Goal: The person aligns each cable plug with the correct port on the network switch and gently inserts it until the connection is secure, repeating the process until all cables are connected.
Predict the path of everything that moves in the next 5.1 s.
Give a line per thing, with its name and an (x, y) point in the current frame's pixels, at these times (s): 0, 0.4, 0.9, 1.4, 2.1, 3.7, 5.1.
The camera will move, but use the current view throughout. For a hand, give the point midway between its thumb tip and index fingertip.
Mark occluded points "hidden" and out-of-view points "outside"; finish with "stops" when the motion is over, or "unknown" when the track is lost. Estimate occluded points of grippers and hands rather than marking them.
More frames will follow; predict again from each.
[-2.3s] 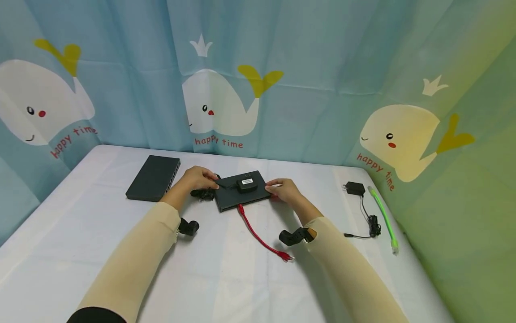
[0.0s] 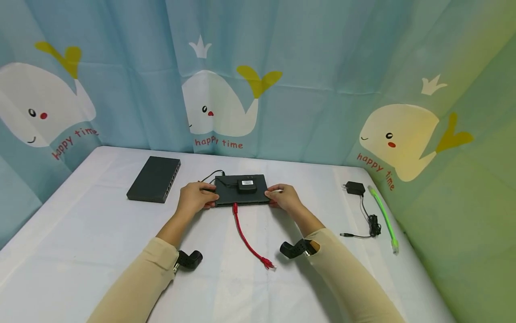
black network switch with cables attached: (240, 190) (239, 190) (239, 190) (236, 188) (227, 182) stops
black eight-port network switch: (154, 179) (154, 179) (154, 179) (154, 179) (154, 179) (154, 179) (144, 227)
black power adapter with white label: (247, 186) (245, 185) (245, 186) (242, 184) (232, 178) stops
red ethernet cable: (246, 242) (234, 243) (230, 243) (226, 240) (215, 230) (211, 226) (211, 227)
left hand: (227, 192) (225, 189) (224, 188) (222, 185) (212, 179) (152, 171) (142, 215)
right hand: (276, 192) (274, 195) (273, 194) (270, 191) (260, 184) stops

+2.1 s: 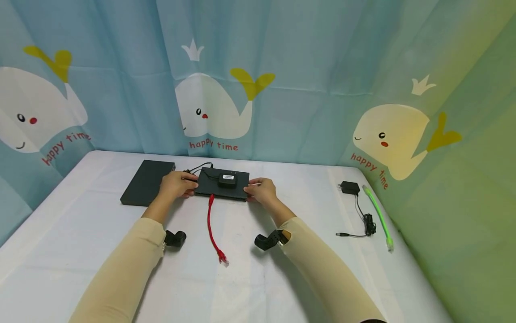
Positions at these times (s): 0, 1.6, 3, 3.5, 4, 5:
black network switch with cables attached: (222, 184) (219, 182) (219, 182) (212, 179) (200, 175) (191, 175)
black eight-port network switch: (148, 183) (149, 183) (139, 231) stops
black power adapter with white label: (227, 180) (225, 178) (225, 178) (216, 175) (206, 171) (196, 170)
red ethernet cable: (210, 232) (207, 228) (207, 229) (200, 225) (187, 220) (176, 218)
left hand: (207, 182) (146, 174) (136, 219) stops
right hand: (256, 186) (253, 184) (253, 183) (245, 181) (234, 177) (229, 181)

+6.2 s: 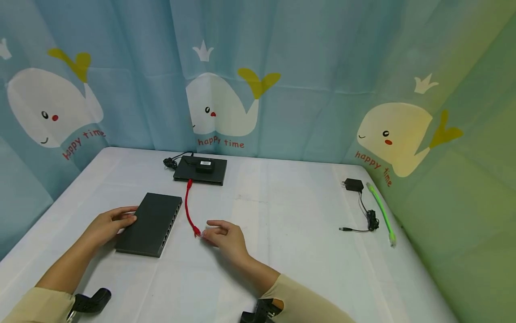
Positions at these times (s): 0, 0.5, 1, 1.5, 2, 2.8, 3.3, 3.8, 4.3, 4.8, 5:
black eight-port network switch: (150, 224) (150, 224) (150, 224) (150, 224) (150, 224) (148, 225) (152, 227) (169, 224) (186, 221) (203, 219) (210, 219)
left hand: (146, 212) (146, 212) (146, 212) (146, 212) (147, 212) (145, 214) (146, 217) (164, 215) (180, 213) (197, 211) (205, 210)
right hand: (214, 228) (195, 237) (183, 234) (174, 229) (173, 231) (173, 231) (177, 230) (196, 229) (214, 225) (231, 224) (238, 223)

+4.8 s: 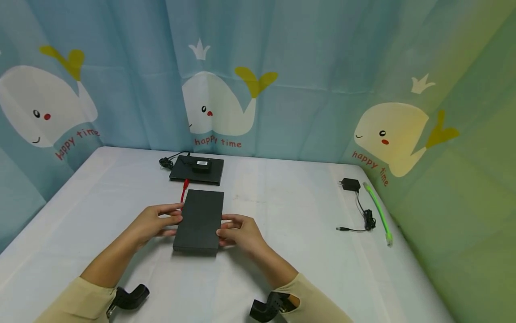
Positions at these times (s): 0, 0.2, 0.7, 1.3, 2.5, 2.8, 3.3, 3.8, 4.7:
black eight-port network switch: (199, 220) (206, 219) (221, 218) (232, 218) (244, 213) stops
left hand: (194, 212) (201, 210) (214, 209) (226, 208) (239, 205) (239, 206) (238, 219) (238, 218) (235, 221)
right hand: (228, 225) (235, 224) (249, 222) (259, 222) (271, 217) (273, 215) (272, 185) (269, 190) (258, 185)

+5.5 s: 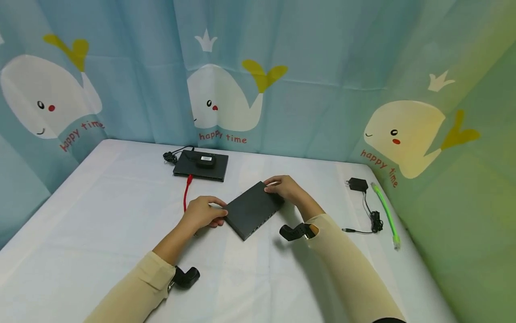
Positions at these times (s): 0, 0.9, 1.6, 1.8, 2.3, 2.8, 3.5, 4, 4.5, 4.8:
black eight-port network switch: (253, 210) (253, 208) (254, 207) (255, 202) (258, 194) (264, 186) (263, 179) (263, 174) stops
left hand: (237, 209) (238, 191) (239, 202) (241, 197) (245, 188) (251, 181) (252, 175) (251, 171) stops
right hand: (274, 186) (288, 203) (290, 209) (291, 205) (293, 196) (297, 188) (297, 179) stops

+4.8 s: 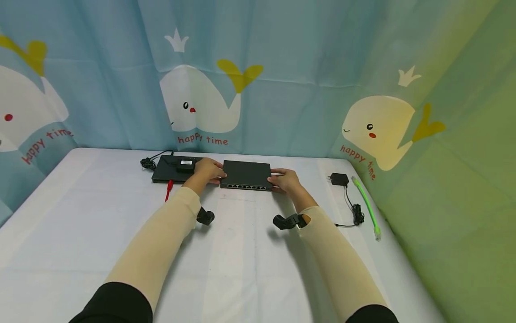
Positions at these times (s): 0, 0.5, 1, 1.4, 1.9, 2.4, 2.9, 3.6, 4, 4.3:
right hand: (279, 174) (277, 174) (277, 174) (276, 174) (272, 174) (270, 174) (278, 174) (329, 200) (337, 218) (341, 225)

